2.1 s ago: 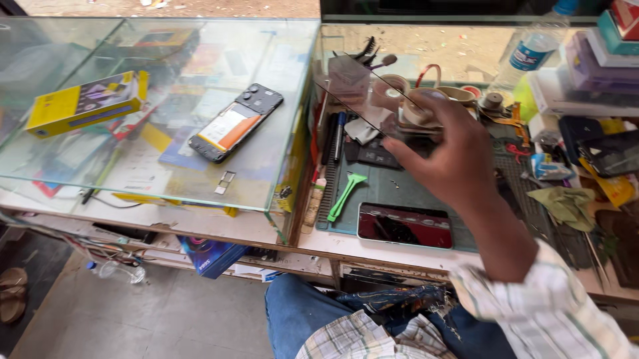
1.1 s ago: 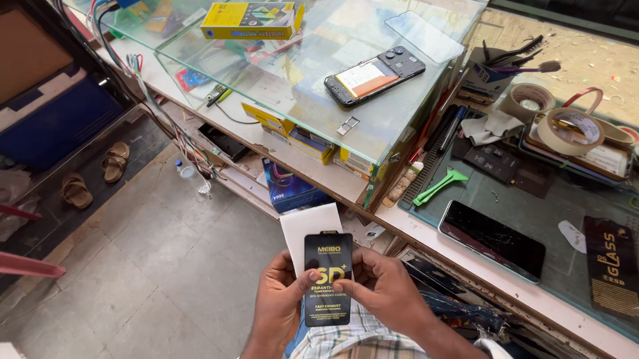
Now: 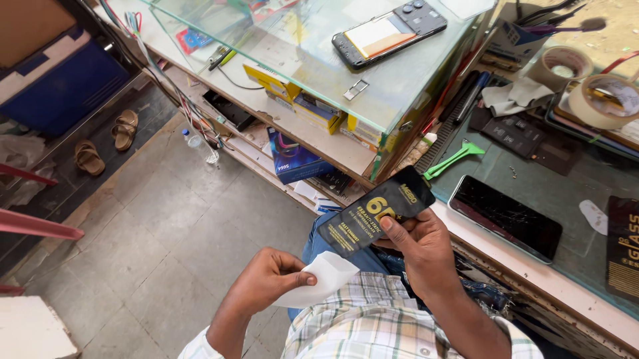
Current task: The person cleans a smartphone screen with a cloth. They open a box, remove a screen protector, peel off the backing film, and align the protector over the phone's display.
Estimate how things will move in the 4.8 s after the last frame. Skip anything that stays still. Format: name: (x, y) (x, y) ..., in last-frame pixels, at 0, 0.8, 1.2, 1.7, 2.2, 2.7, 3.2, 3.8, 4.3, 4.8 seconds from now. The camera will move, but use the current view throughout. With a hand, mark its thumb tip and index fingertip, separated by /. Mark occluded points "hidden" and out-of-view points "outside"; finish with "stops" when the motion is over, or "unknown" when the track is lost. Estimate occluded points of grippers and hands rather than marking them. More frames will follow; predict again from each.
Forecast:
black 6D screen protector: (375, 211) (371, 218) (366, 225) hidden hidden hidden hidden hidden hidden hidden
white protector sleeve: (318, 279) (311, 279) (309, 281) (323, 254) (361, 247) (370, 240) (345, 203) (378, 219) (384, 223) (370, 238)
yellow and black protector box: outside outside outside outside outside (217, 2) (282, 264) (306, 262) (313, 264) (313, 273)
left hand: (314, 280)/(310, 279) (308, 271)/(307, 270) (307, 267)/(308, 269) (323, 235)/(328, 235) outside (235, 32)/outside (291, 288)/(260, 245) (318, 290)/(285, 241) (325, 297)/(293, 244) (326, 307)/(296, 253)
right hand: (387, 221)/(387, 208) (383, 228)/(381, 216) (374, 237)/(373, 220) (342, 266)/(342, 216) (389, 252)/(391, 213) (398, 245)/(404, 206) (370, 212)/(389, 174) (403, 234)/(427, 196) (408, 240)/(430, 206) (396, 247)/(409, 207)

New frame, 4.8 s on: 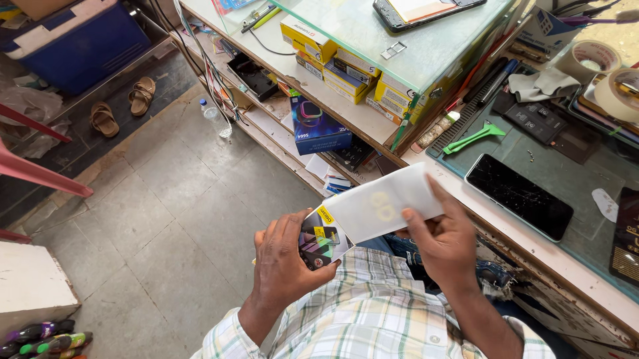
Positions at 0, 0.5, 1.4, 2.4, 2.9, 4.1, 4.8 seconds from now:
white protector sleeve: (383, 203) (375, 209) (351, 239) hidden hidden hidden hidden
yellow and black protector box: (321, 239) (320, 248) (341, 256) (350, 262) (343, 240) (276, 17) outside
left hand: (334, 266)/(310, 212) (338, 271)/(312, 216) (359, 282)/(324, 218) (334, 235)/(343, 226) (326, 252)/(314, 222) (286, 18)/(258, 1) (376, 40)/outside
right hand: (408, 213)/(424, 177) (397, 216)/(401, 176) (365, 268)/(347, 204) (369, 263)/(361, 246) (363, 256)/(366, 221) (403, 223)/(400, 207) (417, 229)/(410, 220)

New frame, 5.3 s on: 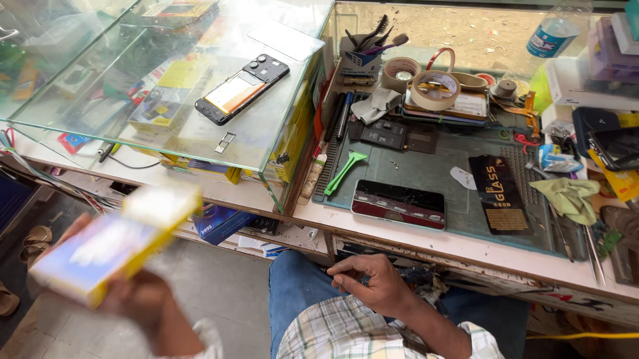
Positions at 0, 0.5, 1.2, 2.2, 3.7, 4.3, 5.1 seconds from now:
yellow and blue protector box: (118, 239) (298, 301) (301, 311) (294, 289) (262, 301) (280, 317) (236, 299)
black Flash screen protector with orange logo: hidden hidden hidden hidden (383, 233) (357, 259) (371, 255)
left hand: (132, 258)/(73, 241) (323, 314)/(281, 273) (309, 331)/(318, 277) (321, 314)/(307, 251) (257, 284)/(243, 262) (247, 286)/(254, 283) (195, 277)/(194, 278)
right hand: (337, 279)/(331, 273) (305, 307)/(312, 288) (316, 317)/(309, 308) (319, 305)/(325, 293) (430, 227)/(432, 221) (403, 247)/(405, 241) (417, 245)/(419, 240)

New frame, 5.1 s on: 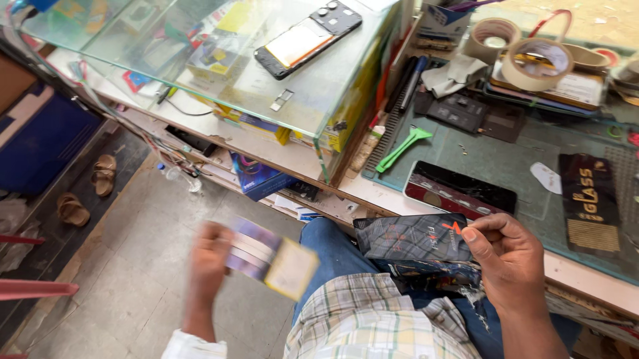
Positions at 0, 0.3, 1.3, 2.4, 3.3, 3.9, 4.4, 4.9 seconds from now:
clear cracked screen protector: outside outside outside (449, 34) (360, 236) (357, 257) (339, 267) outside
yellow and blue protector box: (268, 258) (212, 157) hidden hidden hidden hidden hidden hidden
black Flash screen protector with orange logo: (413, 237) (418, 239) (425, 235) (365, 222) (359, 235) (357, 255) (323, 259) (226, 240)
left hand: (230, 232)/(229, 232) (165, 179)/(170, 178) (380, 190)/(405, 173) (343, 212)/(375, 190) (331, 230)/(368, 194) (329, 261)/(375, 212) (295, 276)/(342, 213) (198, 263)/(234, 207)
right hand: (469, 235)/(472, 230) (477, 239)/(480, 232) (481, 224)/(477, 220) (523, 58)/(529, 46) (401, 292)/(396, 274) (398, 305)/(399, 276) (380, 287)/(371, 266) (450, 29)/(453, 21)

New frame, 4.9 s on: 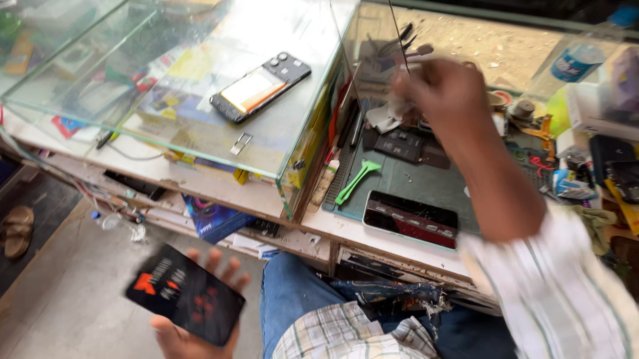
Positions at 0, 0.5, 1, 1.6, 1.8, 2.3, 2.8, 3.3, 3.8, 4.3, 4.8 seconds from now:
clear cracked screen protector: (371, 50) (336, 49) stops
black Flash screen protector with orange logo: (187, 294) (282, 306) (493, 279) (532, 283) (525, 267) (507, 266) (490, 254) (488, 255) (486, 245) (475, 237) (463, 235)
smartphone with cracked screen: (411, 219) (411, 219) (411, 219) (430, 223) (436, 224) (441, 222) (442, 220) (440, 216) (427, 206) stops
left hand: (155, 324)/(195, 256) (245, 317)/(297, 266) (412, 268)/(405, 211) (405, 241)/(414, 193) (413, 244)/(418, 192) (427, 244)/(416, 189) (432, 246)/(411, 189) (425, 244)/(409, 188) (415, 208)/(404, 173) (393, 198)/(392, 193) (391, 199)/(391, 194)
right hand: (396, 90)/(398, 83) (352, 132)/(353, 119) (510, 277)/(501, 270) (546, 273)/(536, 261) (533, 251)/(524, 242) (517, 250)/(518, 232) (505, 236)/(498, 231) (502, 235)/(494, 229) (483, 226)/(475, 223) (467, 218)/(462, 216) (459, 217)/(453, 217)

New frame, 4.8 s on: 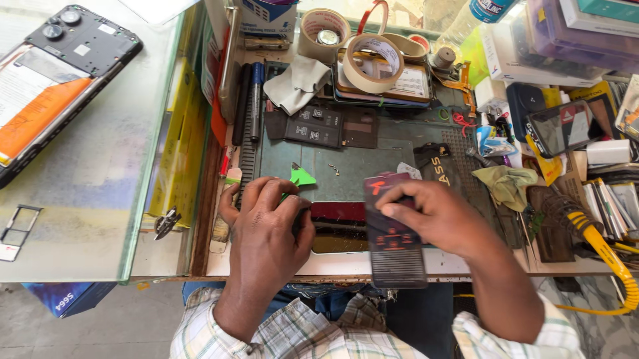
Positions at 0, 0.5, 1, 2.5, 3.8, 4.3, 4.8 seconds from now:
black Flash screen protector with orange logo: (394, 230) (383, 227) (346, 222) (349, 320) (362, 310) (428, 289) (366, 239)
left hand: (306, 217)/(303, 210) (303, 215)/(302, 210) (282, 208)/(289, 189) outside outside/(237, 358) outside/(244, 336) (334, 354)/(323, 282)
right hand: (388, 210)/(381, 209) (369, 209)/(365, 209) (336, 203)/(333, 201) (350, 310)/(347, 297) (364, 305)/(360, 276) (422, 282)/(430, 227) (352, 241)/(344, 190)

